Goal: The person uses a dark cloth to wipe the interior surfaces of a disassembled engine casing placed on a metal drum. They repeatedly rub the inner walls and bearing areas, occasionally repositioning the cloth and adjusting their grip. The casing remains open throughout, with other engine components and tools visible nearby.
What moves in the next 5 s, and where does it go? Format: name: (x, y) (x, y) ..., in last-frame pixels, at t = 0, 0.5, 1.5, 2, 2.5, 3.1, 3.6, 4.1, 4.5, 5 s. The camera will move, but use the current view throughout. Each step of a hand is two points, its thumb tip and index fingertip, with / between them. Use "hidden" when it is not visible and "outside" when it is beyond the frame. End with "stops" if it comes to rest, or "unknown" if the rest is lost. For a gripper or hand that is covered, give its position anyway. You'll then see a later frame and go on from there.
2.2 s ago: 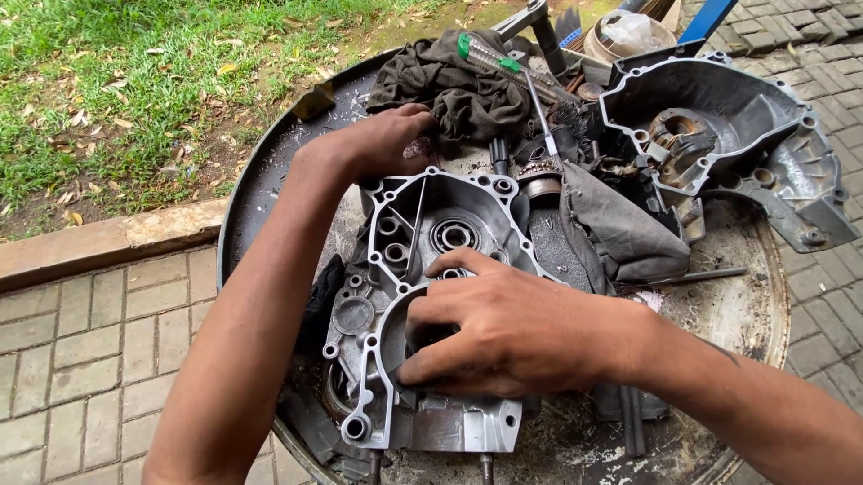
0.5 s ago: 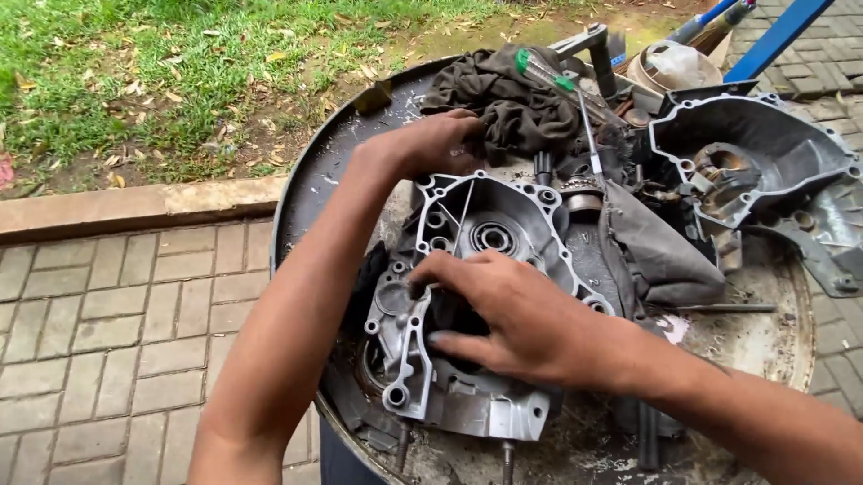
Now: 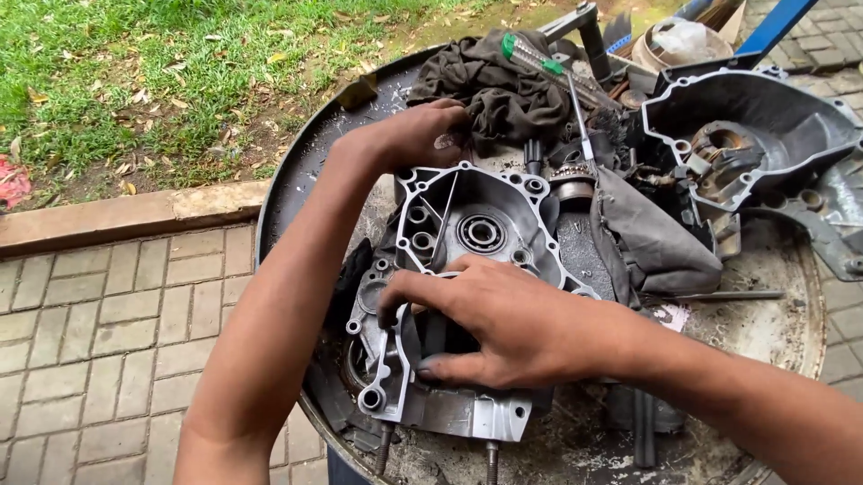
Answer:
small dark gray scrubbing cloth: (431, 333) (424, 318) (429, 317) (440, 333) (435, 328) (449, 345) (439, 334) (459, 349) (448, 343) (451, 344)
right hand: (426, 376)/(383, 312) (416, 356)/(396, 309) (414, 348)/(395, 302) (425, 374)/(382, 307) (413, 351)/(381, 309) (426, 374)/(381, 319) (417, 353)/(381, 309) (428, 375)/(372, 319) (419, 358)/(369, 316) (421, 359)/(356, 324)

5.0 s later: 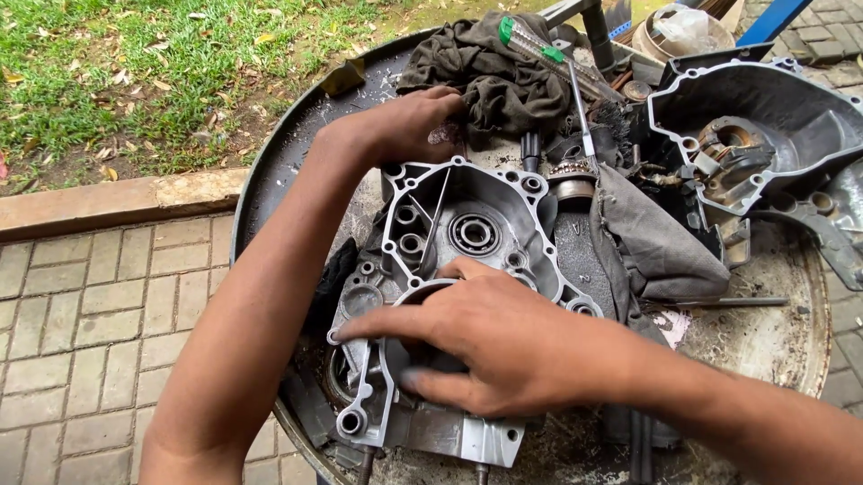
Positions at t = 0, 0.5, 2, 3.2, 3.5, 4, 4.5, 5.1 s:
small dark gray scrubbing cloth: (440, 361) (450, 368) (448, 374) (430, 346) (433, 346) (427, 362) (436, 354) (450, 359)
left hand: (454, 155)/(461, 118) (455, 155)/(465, 107) (454, 154)/(460, 118) (455, 153)/(468, 102) (455, 154)/(468, 98) (454, 156)/(468, 103) stops
right hand: (406, 378)/(335, 339) (407, 391)/(340, 333) (414, 399)/(340, 336) (397, 360)/(352, 310) (394, 360)/(357, 309) (405, 383)/(348, 345) (402, 371)/(354, 322) (408, 384)/(346, 336)

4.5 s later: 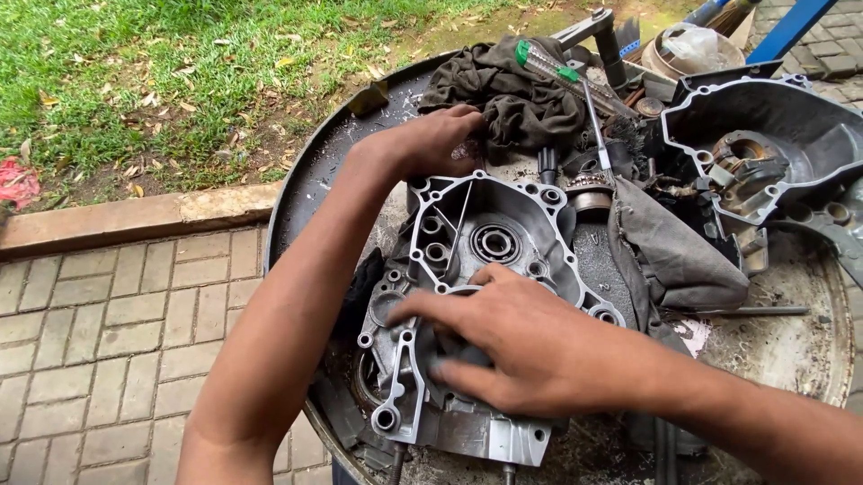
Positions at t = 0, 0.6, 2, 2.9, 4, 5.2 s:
small dark gray scrubbing cloth: (465, 356) (479, 360) (470, 351) (480, 359) (464, 348) (457, 377)
right hand: (433, 372)/(387, 325) (439, 383)/(381, 338) (431, 372)/(384, 326) (448, 388)/(384, 336) (430, 366)/(387, 302) (448, 400)/(436, 375)

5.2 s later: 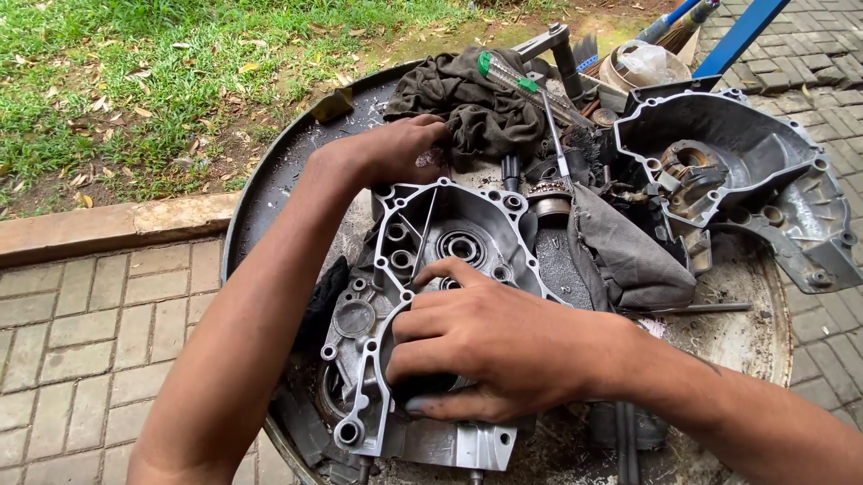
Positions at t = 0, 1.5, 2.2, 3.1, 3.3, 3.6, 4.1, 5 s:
small dark gray scrubbing cloth: (421, 385) (429, 373) (414, 382) (413, 338) (410, 371) (416, 356) (425, 327) (406, 321)
right hand: (412, 410)/(400, 385) (421, 397)/(385, 365) (437, 413)/(402, 406) (445, 370)/(399, 352) (444, 412)/(413, 396) (435, 396)/(413, 379) (436, 368)/(402, 346) (445, 354)/(409, 340)

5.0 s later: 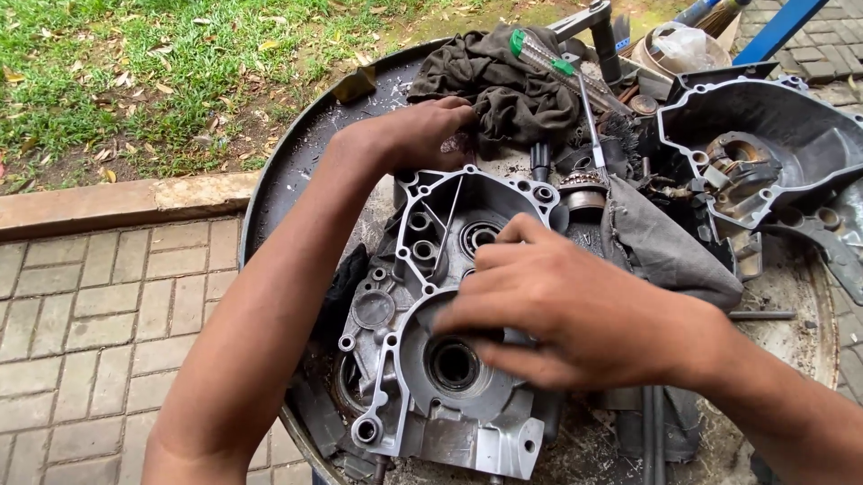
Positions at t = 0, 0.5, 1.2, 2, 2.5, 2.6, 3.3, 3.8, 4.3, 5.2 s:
small dark gray scrubbing cloth: (431, 317) (422, 320) (419, 360) (441, 314) (433, 352) (447, 321) (443, 316) (422, 336) (437, 325) (434, 315)
right hand: (472, 353)/(434, 336) (461, 371)/(405, 350) (443, 366)/(423, 371) (500, 341)/(424, 327) (458, 374)/(429, 370) (500, 346)/(422, 336) (454, 343)/(438, 325) (447, 377)/(411, 357) (441, 355)/(411, 354) (459, 344)/(410, 339)

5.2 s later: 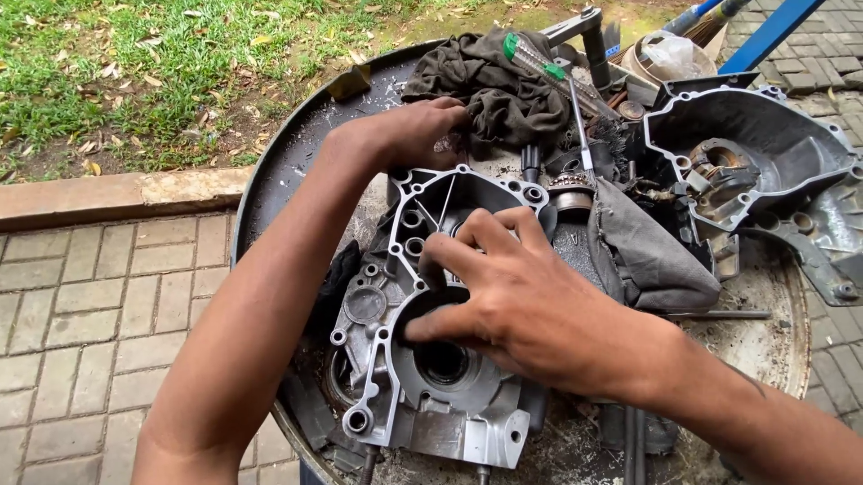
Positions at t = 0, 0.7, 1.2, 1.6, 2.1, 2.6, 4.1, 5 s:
small dark gray scrubbing cloth: (425, 310) (434, 308) (438, 326) (426, 347) (424, 341) (423, 334) (445, 307) (438, 312)
left hand: (457, 164)/(465, 130) (458, 164)/(468, 125) (460, 164)/(468, 125) (459, 162)/(470, 119) (459, 162)/(468, 126) (458, 164)/(469, 124) (458, 163)/(472, 111) (462, 164)/(467, 128)
right hand: (448, 338)/(401, 333) (435, 359)/(414, 327) (444, 346)/(426, 337) (453, 351)/(416, 372) (442, 341)/(415, 367) (442, 338)/(406, 358) (475, 336)/(426, 335) (464, 318)/(411, 326)

